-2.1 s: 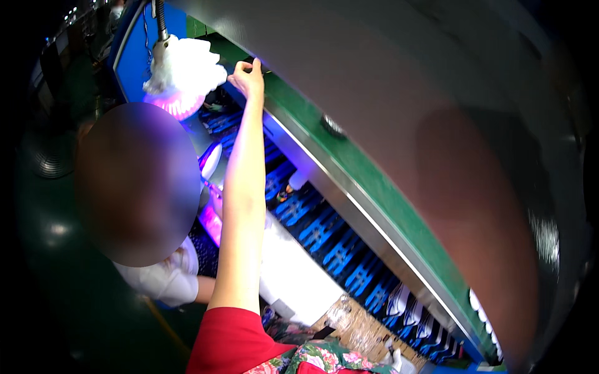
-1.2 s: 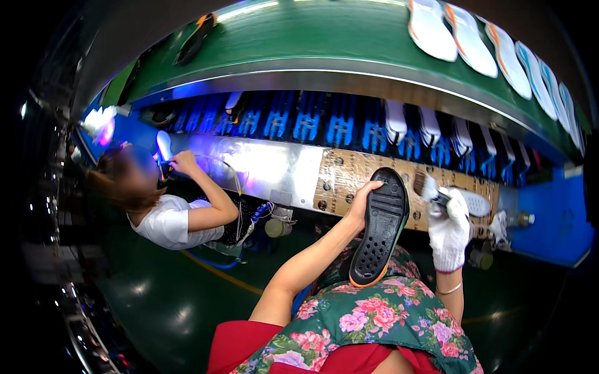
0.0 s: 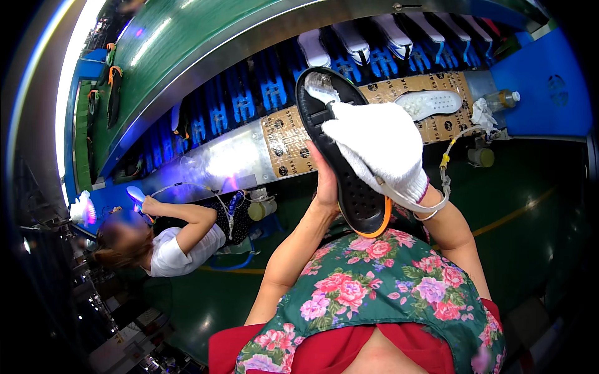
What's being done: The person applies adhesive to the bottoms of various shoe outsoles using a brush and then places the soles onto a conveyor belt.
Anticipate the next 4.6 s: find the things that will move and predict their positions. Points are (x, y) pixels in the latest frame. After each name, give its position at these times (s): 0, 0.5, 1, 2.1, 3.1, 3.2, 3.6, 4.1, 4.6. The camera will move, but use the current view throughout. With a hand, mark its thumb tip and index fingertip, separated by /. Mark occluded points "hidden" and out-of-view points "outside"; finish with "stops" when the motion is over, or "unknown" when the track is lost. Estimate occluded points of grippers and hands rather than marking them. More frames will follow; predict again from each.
black outsole with orange heel and green trim: (341, 157) (328, 147) (319, 149) (285, 124) (303, 121) (303, 120) (301, 125) (290, 123) (280, 120)
glue brush with feed tube: (335, 108) (316, 146) (328, 115) (314, 157) (347, 141) (346, 143) (339, 145) (327, 166) (323, 186)
left hand: (299, 142)/(354, 121) (298, 149)/(351, 134) (281, 140)/(333, 119) (240, 129)/(314, 113) (257, 119)/(323, 107) (259, 119)/(324, 107) (257, 123)/(321, 108) (244, 133)/(312, 108) (232, 131)/(309, 107)
right hand: (346, 145)/(332, 127) (342, 170)/(326, 157) (345, 155)/(331, 138) (327, 184)/(314, 176) (359, 150)/(358, 138) (358, 153)/(357, 141) (353, 160)/(350, 147) (342, 192)/(331, 178) (342, 196)/(337, 185)

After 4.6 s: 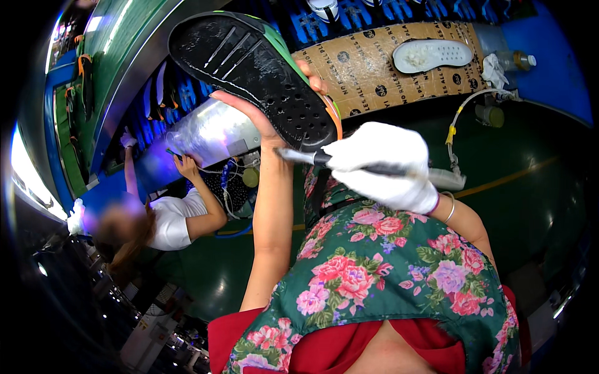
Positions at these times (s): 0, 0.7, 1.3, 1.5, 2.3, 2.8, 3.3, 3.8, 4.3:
black outsole with orange heel and green trim: (262, 79) (283, 66) (325, 75) (342, 83) (352, 104) (341, 96) (331, 92) (302, 78) (318, 82)
glue brush with feed tube: (320, 158) (313, 156) (315, 151) (308, 161) (335, 149) (354, 82) (347, 102) (332, 86) (323, 47)
left hand: (208, 100)/(297, 60) (207, 74)/(311, 42) (273, 49)/(326, 45) (307, 50)/(336, 54) (352, 65)/(358, 83) (319, 77)/(353, 75) (272, 92)/(329, 73) (267, 97)/(324, 60) (290, 99)/(340, 74)
right hand: (344, 168)/(338, 157) (336, 178)/(322, 170) (337, 173)/(322, 163) (333, 181)/(315, 175) (356, 158)/(348, 144) (375, 96)/(370, 82) (365, 120)/(358, 109) (356, 128)/(343, 107) (352, 97)/(331, 64)

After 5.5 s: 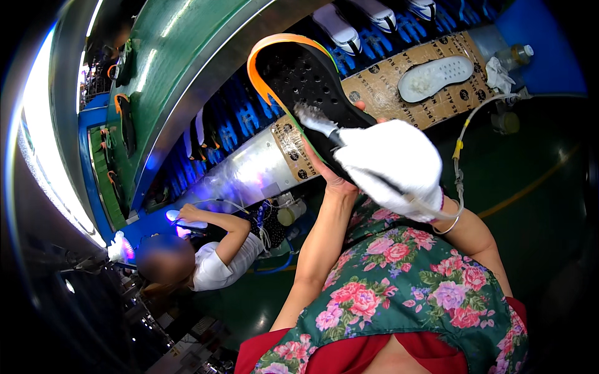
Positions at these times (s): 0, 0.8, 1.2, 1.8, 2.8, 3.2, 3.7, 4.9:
black outsole with orange heel and green trim: (316, 110) (280, 116) (282, 108) (314, 109) (365, 110) (351, 114) (346, 113) (322, 107)
glue brush with feed tube: (336, 137) (335, 181) (346, 166) (342, 192) (342, 195) (369, 126) (351, 169) (421, 149)
left hand: (288, 142)/(334, 96) (262, 137)/(307, 94) (253, 141)/(291, 88) (258, 141)/(334, 97) (292, 102)/(338, 93) (295, 107)/(352, 100) (294, 99)/(354, 91) (306, 159)/(308, 95)
right hand: (358, 163)/(349, 155) (357, 201)/(347, 191) (364, 189)/(355, 179) (362, 206)/(352, 197) (361, 201)/(352, 194) (386, 132)/(380, 120) (370, 191)/(352, 186) (434, 144)/(431, 136)

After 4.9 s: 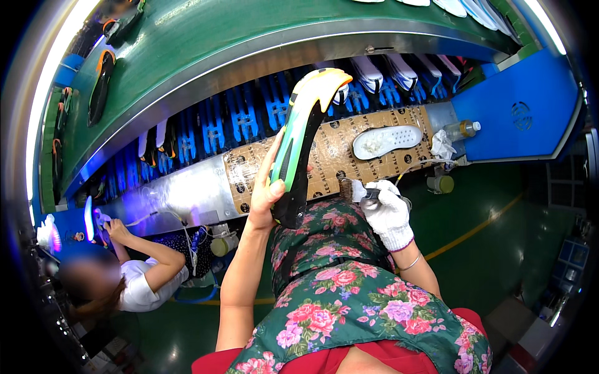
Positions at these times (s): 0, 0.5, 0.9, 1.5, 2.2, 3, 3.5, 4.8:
black outsole with orange heel and green trim: (301, 145) (321, 157) (358, 197) (335, 182) (388, 173) (407, 162) (413, 162) (418, 182)
glue brush with feed tube: (369, 197) (423, 121) (382, 108) (346, 103) (371, 135) (404, 129) (402, 129) (406, 135)
left hand: (284, 186)/(286, 131) (296, 190)/(316, 154) (330, 201)/(359, 192) (300, 163)/(350, 169) (360, 144)/(407, 161) (365, 225)/(387, 223) (367, 211)/(389, 205) (294, 91)/(296, 71)
right hand: (381, 194)/(380, 188) (451, 134)/(437, 111) (411, 110)/(390, 94) (374, 111)/(360, 101) (437, 159)/(390, 130) (446, 153)/(416, 128) (444, 154)/(414, 130) (461, 174)/(432, 138)

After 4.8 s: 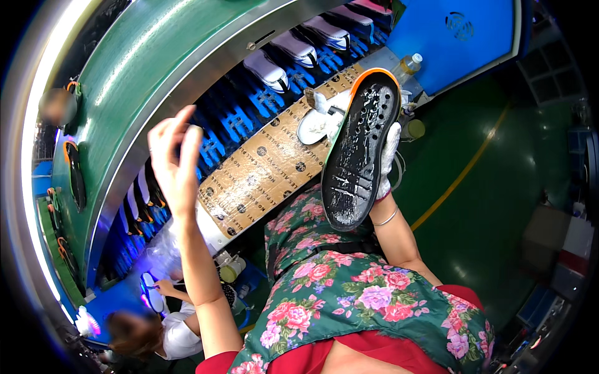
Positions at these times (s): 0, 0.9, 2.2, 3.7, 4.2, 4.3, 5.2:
black outsole with orange heel and green trim: (360, 150) (344, 152) (351, 153) (369, 142) (356, 142) (353, 144) (236, 178)
glue brush with feed tube: (328, 108) (307, 100) (325, 110) (344, 101) (323, 103) (324, 102) (355, 118)
left hand: (194, 130)/(190, 111) (313, 124)/(320, 99) (135, 86)/(140, 85) (227, 177)/(220, 169) (309, 170)/(353, 171) (303, 171)/(342, 166) (239, 258)/(234, 206)
right hand: (404, 122)/(359, 98) (373, 136)/(338, 116) (382, 136)/(350, 121) (409, 125)/(365, 96) (388, 126)/(351, 105) (387, 127)/(353, 108) (378, 115)/(358, 107)

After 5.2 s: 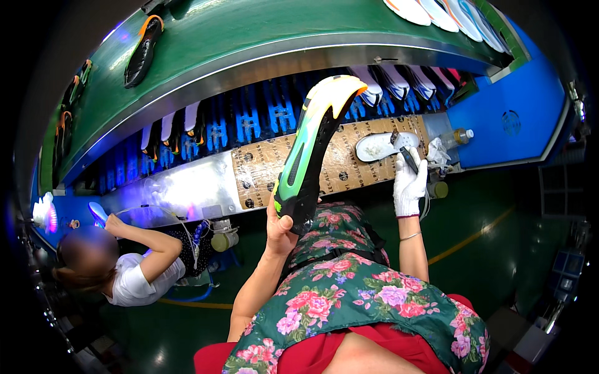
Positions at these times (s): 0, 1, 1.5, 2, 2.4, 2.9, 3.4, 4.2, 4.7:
black outsole with orange heel and green trim: (311, 151) (113, 99) (129, 72) (136, 65) (136, 65) (136, 65) (136, 65) hidden hidden
glue brush with feed tube: (407, 155) (395, 147) (403, 148) (407, 153) (410, 153) (388, 136) (388, 145) (332, 145) (330, 133)
black outsole with orange heel and green trim: (84, 73) (84, 73) (84, 73) (84, 73) (74, 114) (70, 156) (303, 209) (315, 178) (324, 181)
left hand: (290, 221)/(292, 175) (100, 126)/(116, 90) (140, 85)/(106, 86) (98, 85)/(89, 95) (82, 134)/(78, 140) (101, 180)/(102, 179) (275, 157)/(296, 156) (275, 166)/(336, 163) (298, 164)/(337, 157)
right hand: (427, 160)/(412, 148) (407, 149)/(402, 141) (411, 152)/(412, 144) (414, 157)/(413, 149) (418, 151)/(418, 145) (396, 141)/(394, 131) (399, 151)/(395, 141) (345, 155)/(346, 142) (338, 164)/(332, 144)

